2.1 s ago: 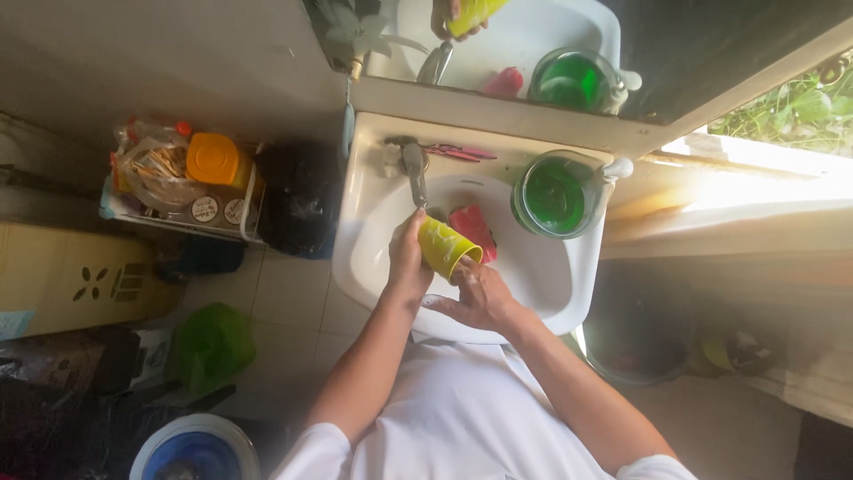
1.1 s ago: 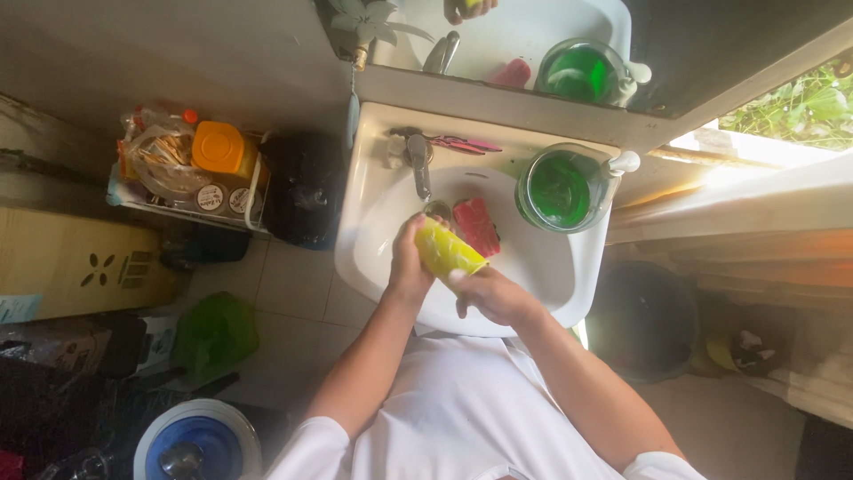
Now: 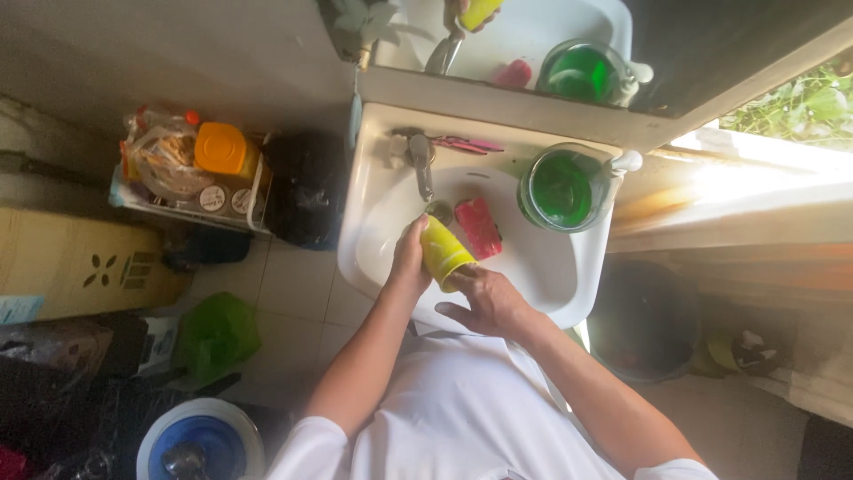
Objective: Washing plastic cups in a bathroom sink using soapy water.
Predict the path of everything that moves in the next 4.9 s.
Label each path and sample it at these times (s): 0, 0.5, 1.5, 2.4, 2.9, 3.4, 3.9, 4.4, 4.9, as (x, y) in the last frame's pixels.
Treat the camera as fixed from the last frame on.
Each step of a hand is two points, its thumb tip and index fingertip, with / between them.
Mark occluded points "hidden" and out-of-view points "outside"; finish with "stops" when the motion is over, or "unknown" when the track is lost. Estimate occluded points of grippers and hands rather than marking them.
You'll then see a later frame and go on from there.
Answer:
yellow plastic cup: (446, 253) (453, 255) (459, 255) (463, 263) (466, 261) (454, 258) (453, 250) (441, 227) (436, 229)
left hand: (422, 217)/(432, 219) (430, 219)/(439, 222) (435, 222)/(445, 212) (447, 230)/(454, 233) (443, 228)/(455, 226) (434, 229)/(442, 218) (430, 220)/(441, 215) (432, 219)/(451, 215) (433, 222)/(441, 211)
right hand: (441, 310)/(445, 285) (438, 301)/(432, 279) (478, 282)/(458, 287) (458, 292)/(465, 288) (497, 277)/(462, 286) (498, 276)/(454, 288) (456, 286)/(450, 288) (462, 264)/(458, 269) (471, 267)/(462, 236)

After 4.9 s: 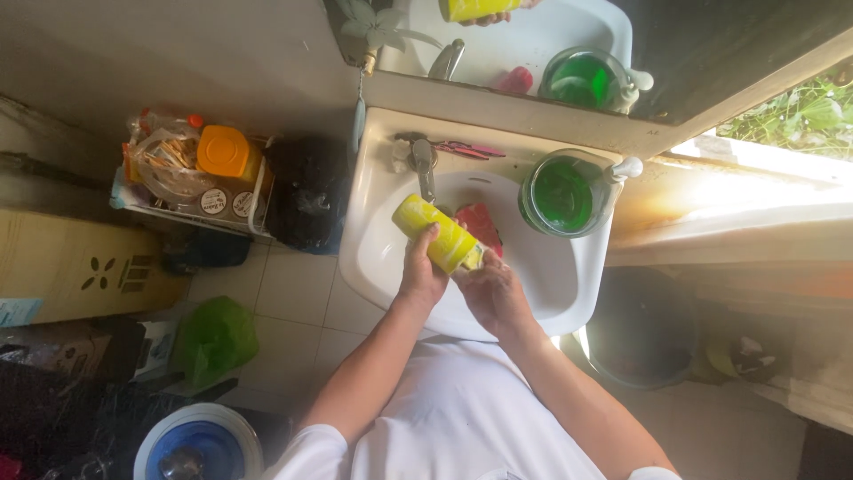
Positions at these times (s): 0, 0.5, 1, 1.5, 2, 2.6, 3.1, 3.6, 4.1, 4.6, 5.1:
yellow plastic cup: (435, 233) (448, 246) (440, 238) (436, 237) (453, 239) (452, 239) (461, 242) (469, 253) (452, 250) (444, 242) (451, 238)
yellow-green sponge: (471, 259) (479, 260) (488, 262) hidden hidden hidden hidden hidden hidden hidden hidden
left hand: (432, 226)/(440, 215) (447, 233)/(456, 229) (437, 225)/(442, 216) (434, 224)/(428, 212) (451, 230)/(441, 211) (455, 221)/(447, 214) (463, 228)/(445, 212) (457, 219)/(456, 224) (436, 216)/(448, 215) (427, 203)/(429, 208) (439, 204)/(440, 203)
right hand: (470, 271)/(461, 240) (435, 301)/(443, 277) (494, 268)/(493, 255) (463, 268)/(451, 242) (470, 280)/(464, 273) (469, 287)/(462, 279) (472, 279)/(468, 275) (478, 294)/(475, 272) (452, 303)/(447, 297) (445, 297)/(439, 281) (461, 295)/(461, 287)

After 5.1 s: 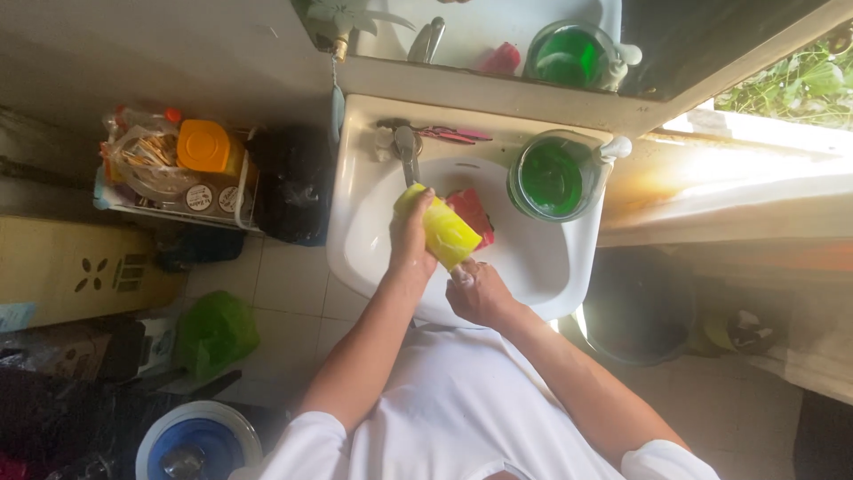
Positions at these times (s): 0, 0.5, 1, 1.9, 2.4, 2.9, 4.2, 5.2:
yellow plastic cup: (441, 227) (433, 230) (452, 233) (425, 225) (423, 223) (429, 208) (446, 216) (446, 214)
left hand: (428, 192)/(429, 192) (424, 201)/(424, 200) (431, 214)/(444, 198) (396, 203)/(425, 199) (406, 206)/(436, 206) (428, 187)/(419, 184) (430, 199)/(460, 196) (434, 191)/(437, 189)
right hand: (454, 283)/(454, 275) (436, 273)/(432, 261) (481, 267)/(470, 237) (460, 242)/(444, 228) (436, 263)/(424, 250) (444, 256)/(432, 238) (473, 247)/(454, 216) (449, 253)/(447, 233)

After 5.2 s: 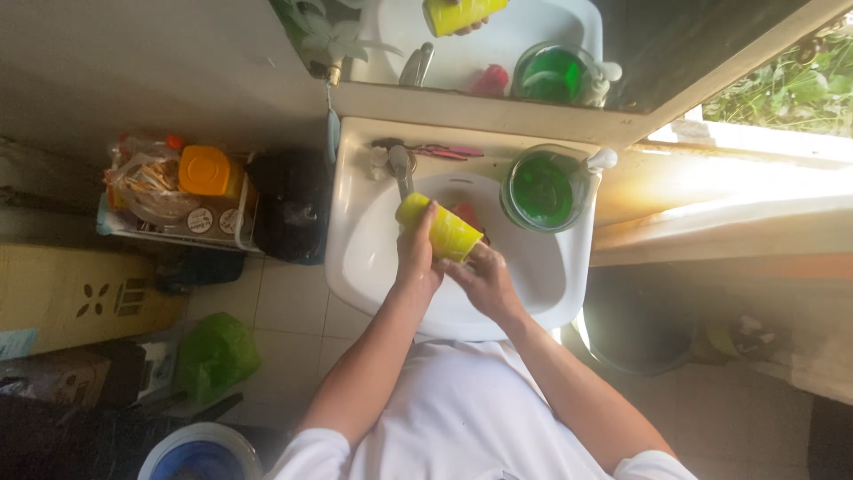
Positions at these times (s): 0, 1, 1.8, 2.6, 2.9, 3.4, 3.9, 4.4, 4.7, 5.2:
yellow plastic cup: (440, 227) (436, 237) (455, 228) (465, 226) (462, 230) (471, 225) (468, 238) (459, 214) (462, 220) (466, 236)
left hand: (428, 204)/(431, 203) (431, 212)/(436, 209) (465, 217)/(459, 207) (457, 246)/(451, 196) (456, 248)/(460, 239) (452, 238)/(461, 217) (467, 255)/(475, 245) (453, 229)/(445, 215) (461, 239)/(466, 240) (457, 242)/(450, 209)
right hand: (444, 264)/(442, 245) (450, 271)/(452, 234) (477, 238)/(471, 220) (469, 242)/(475, 211) (474, 226)/(474, 197) (441, 257)/(433, 232) (496, 199)/(485, 192) (468, 231)/(482, 203) (503, 201)/(478, 191) (491, 192)/(481, 186)

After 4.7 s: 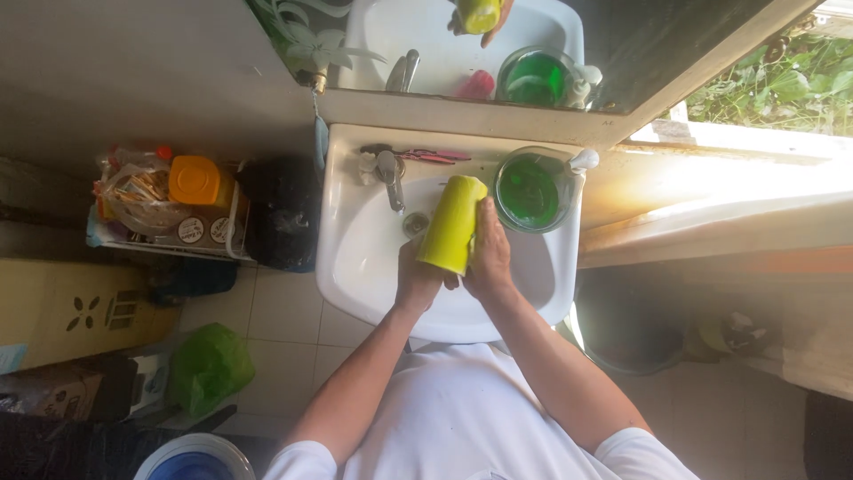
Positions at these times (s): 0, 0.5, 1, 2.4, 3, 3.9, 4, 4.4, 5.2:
yellow plastic cup: (453, 224) (458, 240) (452, 227) (454, 236) (455, 215) (456, 230) (452, 233) (449, 226) (446, 248)
yellow-green sponge: hidden hidden hidden (484, 232) (458, 268) (468, 258) (472, 257) (460, 253) (478, 238)
left hand: (452, 243)/(458, 244) (448, 246)/(441, 213) (438, 247)/(446, 249) (455, 250)/(467, 247) (438, 238)/(438, 228) (449, 242)/(439, 232) (451, 245)/(434, 214) (445, 250)/(450, 236) (443, 266)/(445, 275)
right hand: (494, 204)/(469, 194) (482, 195)/(471, 190) (473, 204)/(464, 194) (494, 175)/(463, 182) (455, 214)/(457, 201) (475, 201)/(470, 191) (478, 199)/(464, 199) (487, 201)/(476, 189) (517, 188)/(473, 197)

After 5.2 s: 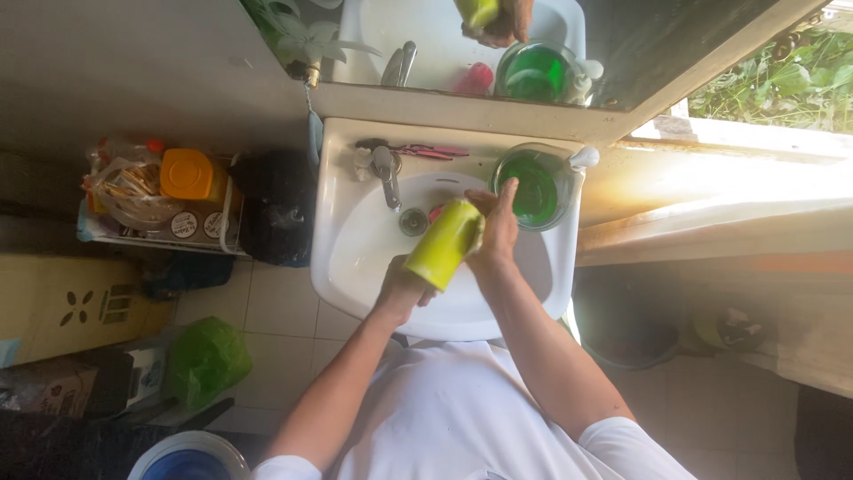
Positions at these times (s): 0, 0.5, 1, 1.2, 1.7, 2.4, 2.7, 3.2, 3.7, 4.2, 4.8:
yellow plastic cup: (444, 244) (439, 231) (454, 228) (450, 242) (434, 251) (428, 255) (426, 265) (432, 260) (434, 234) (429, 253) (426, 261)
yellow-green sponge: (476, 235) (462, 257) (473, 245) (488, 229) (453, 254) (459, 245) (473, 263) (474, 230) (438, 266) (457, 255) (493, 233)
left hand: (440, 263)/(442, 271) (428, 249)/(414, 206) (446, 239)/(455, 241) (447, 247)/(454, 251) (422, 254)/(427, 227) (421, 258)/(424, 240) (411, 261)/(419, 239) (434, 270)/(442, 262) (420, 263)/(418, 247) (407, 278)/(412, 247) (407, 265)/(408, 246)
right hand: (516, 184)/(471, 193) (473, 193)/(455, 197) (512, 188)/(480, 183) (523, 174)/(480, 186) (448, 194)/(448, 203) (456, 196)/(434, 216) (449, 207)/(430, 242) (483, 192)/(452, 208) (450, 216)/(431, 223) (467, 213)/(452, 227) (500, 189)/(501, 185)

